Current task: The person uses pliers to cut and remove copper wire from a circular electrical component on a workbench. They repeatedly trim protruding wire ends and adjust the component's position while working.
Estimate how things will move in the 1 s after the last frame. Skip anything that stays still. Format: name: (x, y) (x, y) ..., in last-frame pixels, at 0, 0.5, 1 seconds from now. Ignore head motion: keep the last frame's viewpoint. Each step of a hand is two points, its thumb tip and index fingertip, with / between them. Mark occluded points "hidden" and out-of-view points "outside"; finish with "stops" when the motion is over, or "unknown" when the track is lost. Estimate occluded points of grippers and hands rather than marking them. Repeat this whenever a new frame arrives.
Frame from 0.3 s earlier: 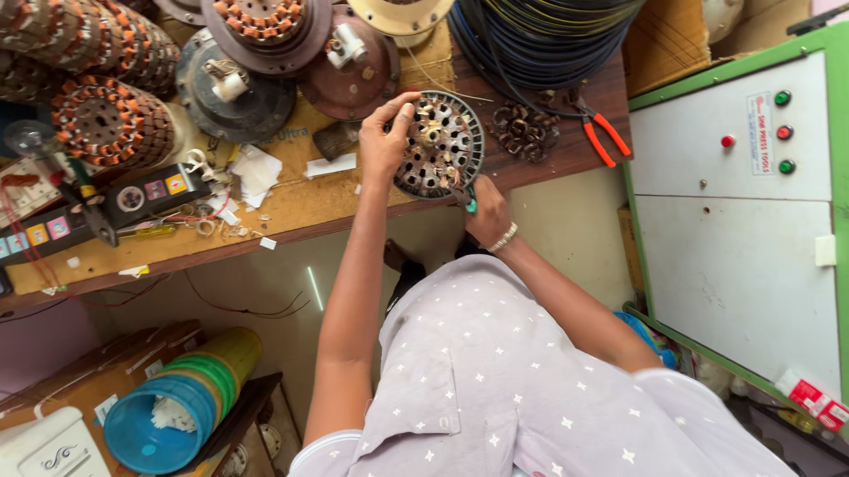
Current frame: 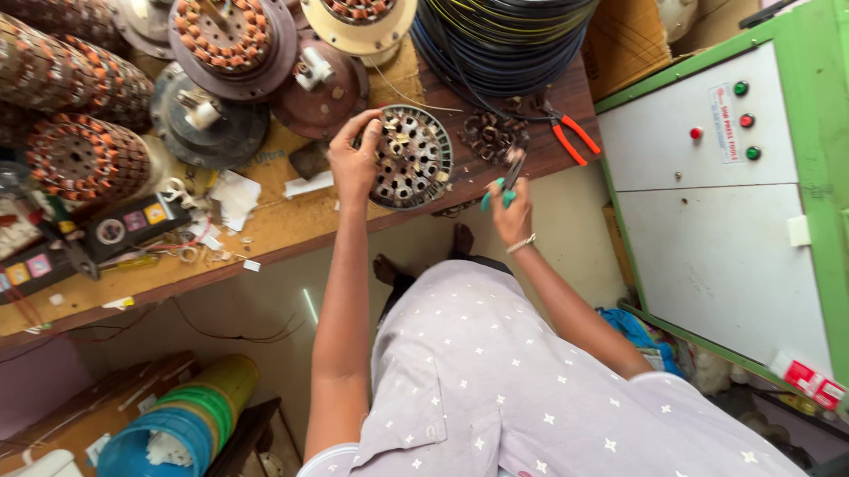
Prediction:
green-handled pliers: (505, 183) (544, 189) (529, 151)
left hand: (376, 122)/(377, 114) (401, 169)/(393, 149) (338, 243)/(337, 234)
right hand: (491, 183)/(498, 185) (560, 186)/(558, 179) (527, 154)/(532, 137)

